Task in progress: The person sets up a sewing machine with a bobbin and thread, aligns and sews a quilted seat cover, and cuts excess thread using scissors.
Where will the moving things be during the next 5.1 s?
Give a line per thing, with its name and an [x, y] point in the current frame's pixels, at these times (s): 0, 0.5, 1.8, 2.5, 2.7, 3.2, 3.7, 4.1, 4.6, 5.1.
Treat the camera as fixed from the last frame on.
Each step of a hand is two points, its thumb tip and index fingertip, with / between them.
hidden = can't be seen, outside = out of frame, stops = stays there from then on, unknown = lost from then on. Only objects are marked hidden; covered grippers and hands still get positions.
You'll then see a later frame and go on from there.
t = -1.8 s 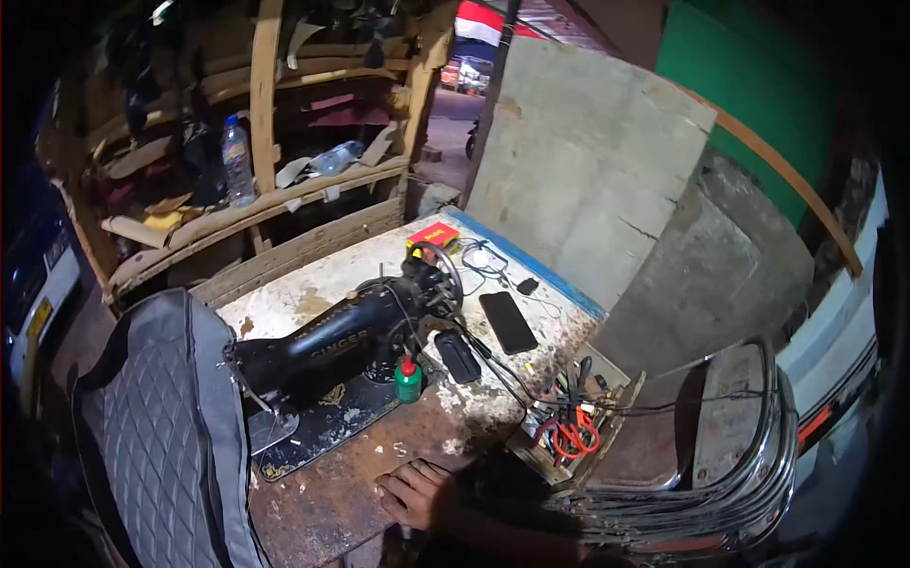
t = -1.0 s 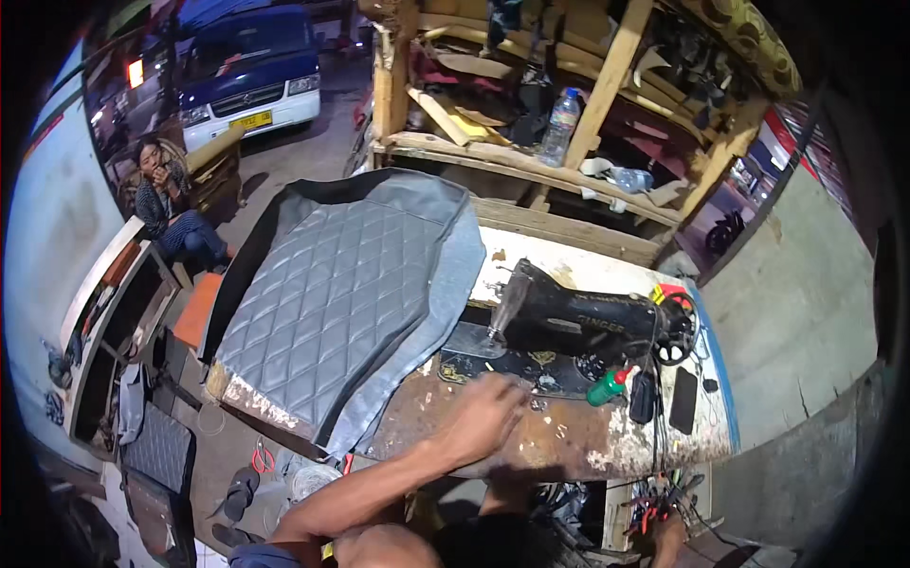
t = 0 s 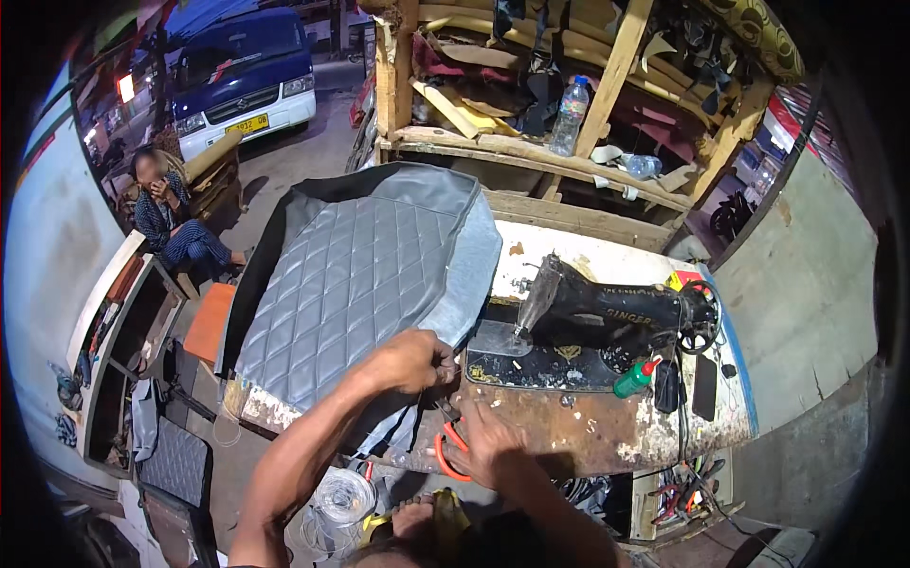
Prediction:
orange-handled scissors: [449, 440] [446, 456] [600, 437] [600, 437] [600, 437] [600, 437] [535, 496] [563, 484] [593, 477] [578, 436]
left hand: [441, 376]/[445, 371] [474, 390]/[466, 384] [486, 398]/[500, 370] [521, 554]/[533, 550] [496, 565]/[507, 562] [430, 557]/[442, 561] [541, 490]/[549, 471] [542, 477]/[535, 464] [562, 472]/[550, 465] [545, 418]/[530, 404]
right hand: [441, 452]/[466, 414] [444, 458]/[467, 432] [648, 400]/[645, 387] outside/[560, 565] outside [496, 535]/[494, 532] [594, 516]/[585, 510] [658, 513]/[640, 514] [737, 512]/[715, 525] [715, 450]/[696, 454]

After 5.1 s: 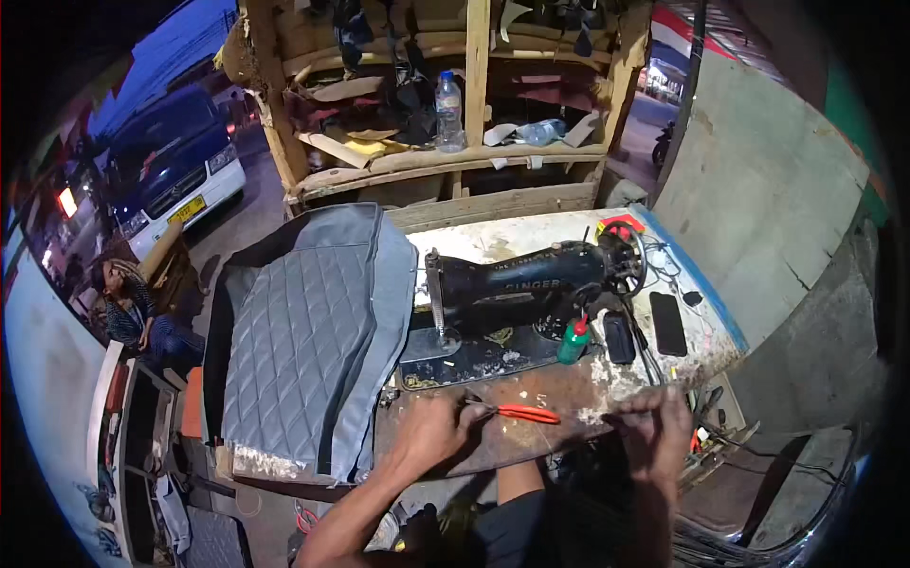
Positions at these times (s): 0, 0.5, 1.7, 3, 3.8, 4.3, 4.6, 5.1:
orange-handled scissors: [509, 412] [455, 376] [455, 376] [455, 376] [455, 376] [448, 384] [464, 391] [444, 416]
left hand: [465, 405]/[449, 396] [372, 397]/[369, 389] [501, 432]/[481, 432] [454, 468]/[454, 458] [336, 470]/[336, 467] [293, 461]/[290, 461] [287, 436]/[293, 431] [404, 443]/[417, 471]
right hand: [661, 381]/[639, 392] [571, 314]/[546, 319] [565, 511]/[568, 502] [514, 471]/[520, 433] [478, 419]/[477, 404] [466, 414]/[463, 362] [478, 411]/[473, 367] [453, 440]/[443, 388]

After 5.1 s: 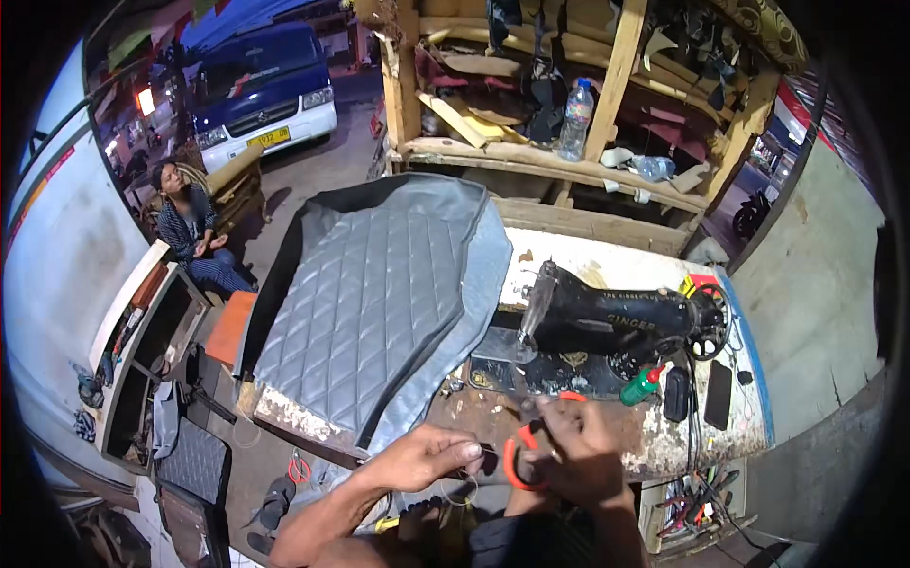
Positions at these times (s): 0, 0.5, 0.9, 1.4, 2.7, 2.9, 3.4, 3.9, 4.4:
orange-handled scissors: [530, 430] [596, 417] [607, 416] stops
small metal bobbin: hidden hidden hidden hidden [485, 424] [484, 426] [478, 445] [479, 444] [529, 416]
left hand: [482, 445]/[479, 474] [484, 485]/[495, 465] [454, 449]/[461, 420] [453, 456]/[455, 447] [470, 421]/[478, 395] [468, 422]/[470, 416] [465, 439]/[469, 437] [461, 441]/[459, 440] [513, 420]/[510, 410]
right hand: [526, 455]/[540, 403] [551, 468]/[583, 419] [525, 477]/[518, 473] [597, 485]/[619, 459] [502, 444]/[503, 443] [501, 446]/[503, 445] [485, 450]/[486, 443] [490, 461]/[489, 453] [628, 388]/[654, 376]

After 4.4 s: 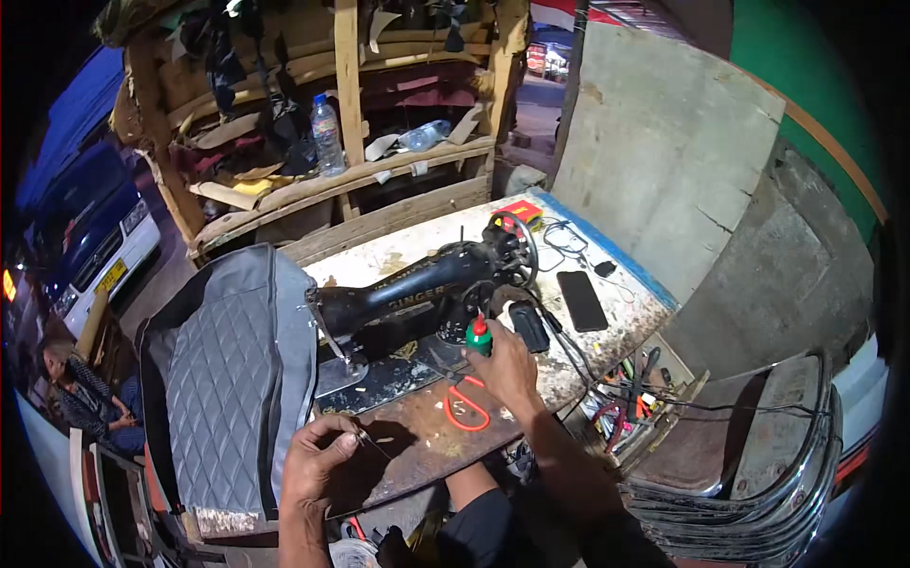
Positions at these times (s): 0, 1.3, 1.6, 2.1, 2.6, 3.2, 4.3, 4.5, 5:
green oil bottle with red cap: [479, 338] [632, 316] [636, 313] [643, 308] stops
small metal bobbin: [358, 433] [503, 280] [503, 279] [513, 280] stops
sewing machine handwheel: [512, 248] [512, 248] [512, 248] [508, 242] [501, 244] [502, 241] [487, 249] [482, 248] [490, 243]
left hand: [355, 441]/[351, 433] [488, 281]/[492, 279] [489, 278]/[492, 276] [494, 276]/[498, 274] [498, 281]/[513, 285] [524, 339]/[530, 339] [504, 338]/[510, 339] stops
right hand: [468, 352]/[488, 327] [644, 312]/[657, 290] [605, 298]/[611, 275] [521, 254]/[499, 239] [515, 259]/[497, 244] [512, 255]/[496, 241] [489, 251]/[487, 251] [483, 252]/[481, 252] [497, 258]/[483, 243]

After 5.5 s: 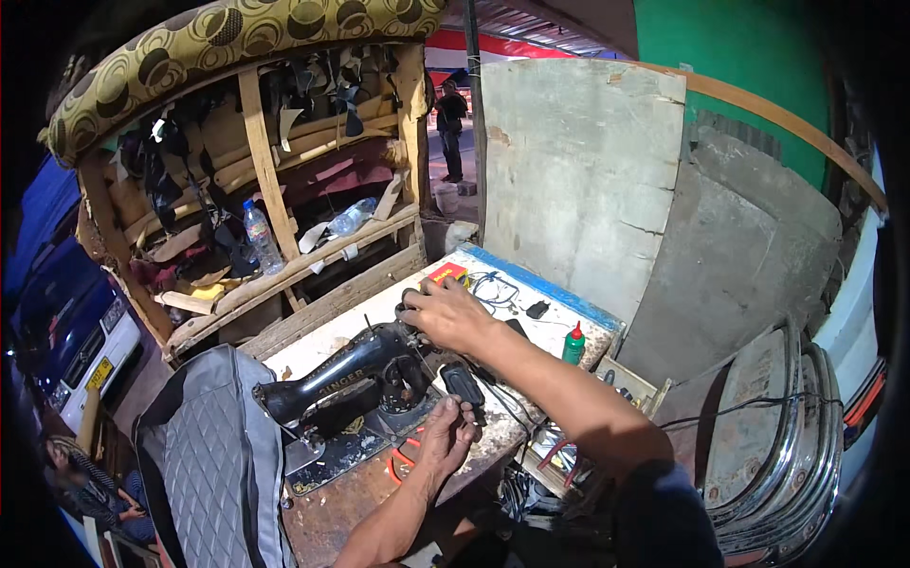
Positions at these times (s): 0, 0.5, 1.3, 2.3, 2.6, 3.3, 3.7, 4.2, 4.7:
right hand: [423, 325]/[415, 322] [421, 324]/[411, 321] [424, 329]/[414, 322] [430, 319]/[410, 315] [437, 320]/[410, 316] stops

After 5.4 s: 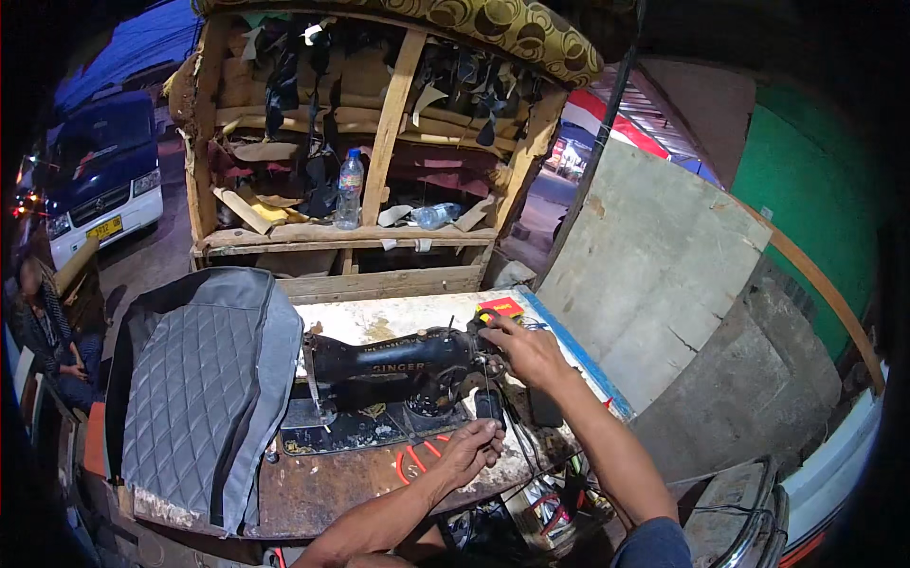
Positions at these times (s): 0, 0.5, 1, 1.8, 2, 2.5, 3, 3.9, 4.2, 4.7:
small metal bobbin: [493, 365] [493, 365] [493, 365] [493, 365] [493, 365] [493, 365] [493, 365] [493, 365] [493, 365] [458, 353]
left hand: [491, 425]/[496, 428] [491, 425]/[497, 427] [491, 425]/[497, 427] [491, 424]/[497, 426] [492, 424]/[497, 427] [493, 425]/[499, 428] [495, 424]/[501, 429] [490, 424]/[498, 427] [462, 377]/[482, 381] [461, 358]/[455, 352]
right hand: [503, 353]/[485, 332] [504, 354]/[486, 332] [501, 356]/[485, 333] [500, 358]/[485, 333] [503, 357]/[487, 333] [502, 357]/[487, 333] [502, 356]/[486, 332] [501, 354]/[484, 332] [493, 349]/[487, 332] [502, 335]/[504, 326]

